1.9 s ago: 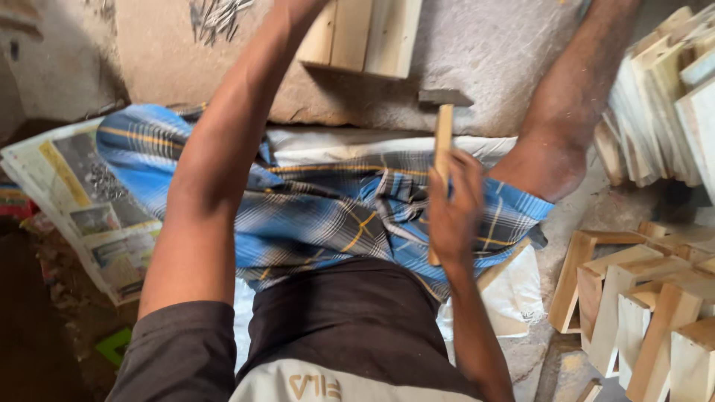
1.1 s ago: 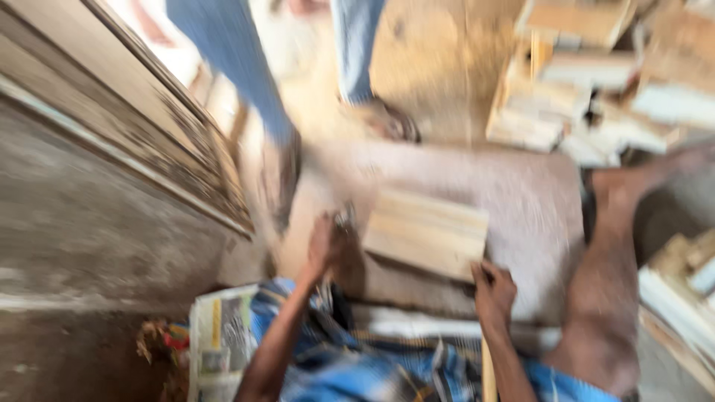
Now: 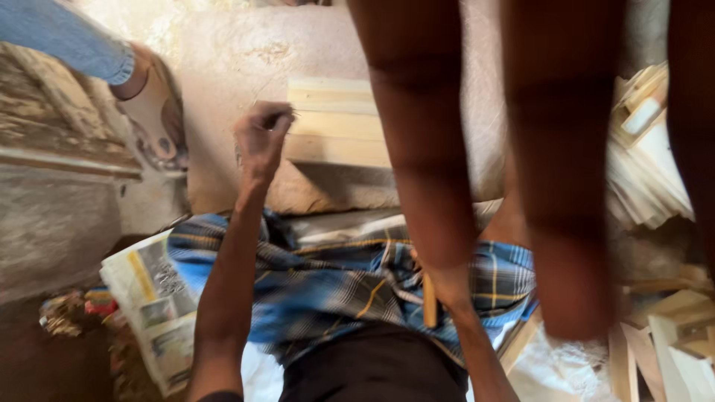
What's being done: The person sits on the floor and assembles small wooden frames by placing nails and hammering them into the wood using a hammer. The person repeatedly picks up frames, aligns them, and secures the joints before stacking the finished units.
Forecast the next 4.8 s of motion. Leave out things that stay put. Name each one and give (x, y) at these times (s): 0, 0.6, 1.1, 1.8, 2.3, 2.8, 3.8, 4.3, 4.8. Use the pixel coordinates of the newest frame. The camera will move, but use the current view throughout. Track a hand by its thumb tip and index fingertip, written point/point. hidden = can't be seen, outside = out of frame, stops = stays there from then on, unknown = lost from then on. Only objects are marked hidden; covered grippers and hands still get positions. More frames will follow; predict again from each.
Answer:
wooden-handled hammer: (429, 279) (433, 235) (434, 228) (439, 219) (445, 233) (438, 226) (435, 232) (438, 222) (454, 213)
small steel nail: (290, 115) (376, 91) (387, 102) (391, 96) (389, 124) (376, 85) (381, 90) (392, 85) (425, 81)
left hand: (290, 122)/(291, 117) (379, 95)/(385, 81) (388, 107)/(388, 90) (394, 104)/(394, 91) (392, 123)/(389, 109) (379, 90)/(375, 74) (382, 95)/(373, 72) (396, 87)/(398, 78) (423, 86)/(423, 70)
right hand: (428, 265)/(445, 245) (418, 249)/(434, 223) (417, 244)/(433, 221) (420, 237)/(442, 217) (420, 220)/(441, 199) (422, 241)/(441, 218) (418, 236)/(438, 213) (424, 238)/(443, 209) (443, 242)/(459, 216)

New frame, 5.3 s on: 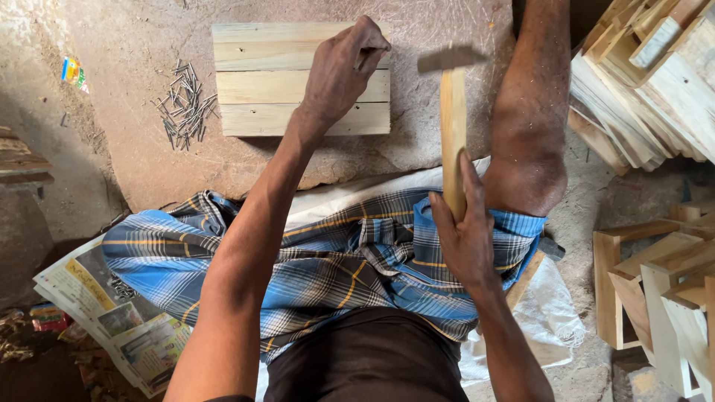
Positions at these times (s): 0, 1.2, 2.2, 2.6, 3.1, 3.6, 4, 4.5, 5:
wooden-handled hammer: (454, 132) (431, 126) (434, 179) (431, 188) (431, 192) (434, 192) (431, 193) (446, 145) (429, 148)
slatted wooden box frame: (302, 79) (296, 103) (307, 90) stops
small steel nail: hidden hidden hidden hidden (283, 87) (332, 87) (389, 86) (384, 87) (378, 90)
left hand: (382, 50)/(375, 37) (297, 44)/(293, 37) (182, 94)/(178, 92) (318, 65)/(325, 57) (250, 80)/(253, 76) (328, 75)/(327, 64) (385, 88)/(390, 77) (384, 91)/(376, 81) (380, 91)/(372, 81)
right hand: (432, 199)/(466, 158) (429, 188)/(441, 154) (416, 227)/(440, 187) (416, 235)/(435, 197) (414, 231)/(431, 198) (421, 222)/(427, 196) (416, 228)/(440, 187) (427, 215)/(454, 174) (424, 213)/(441, 173)

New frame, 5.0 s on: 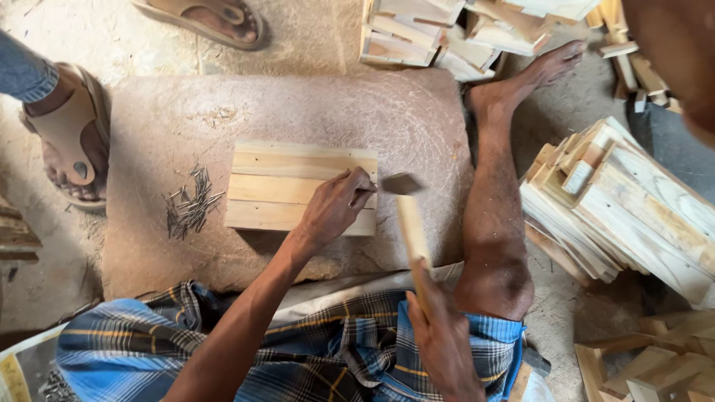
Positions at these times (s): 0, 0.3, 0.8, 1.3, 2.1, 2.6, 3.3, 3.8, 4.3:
wooden-handled hammer: (413, 237) (429, 239) (467, 285) (404, 228) (409, 266) (413, 269) (418, 273) (413, 267) (424, 229)
slatted wooden box frame: (302, 189) (302, 189) (302, 189) (312, 184) (314, 206) (312, 185) (311, 157) stops
left hand: (371, 191)/(366, 182) (374, 190)/(368, 180) (354, 176)/(360, 156) (356, 179)/(361, 155) (364, 201)/(355, 169) unknown
right hand: (411, 296)/(424, 258) (413, 296)/(432, 260) (422, 300)/(434, 287) (411, 285)/(418, 256) (470, 129)/(541, 111) (471, 61)/(551, 32) (409, 248)/(432, 216) (406, 303)/(416, 271) (414, 287)/(434, 251)

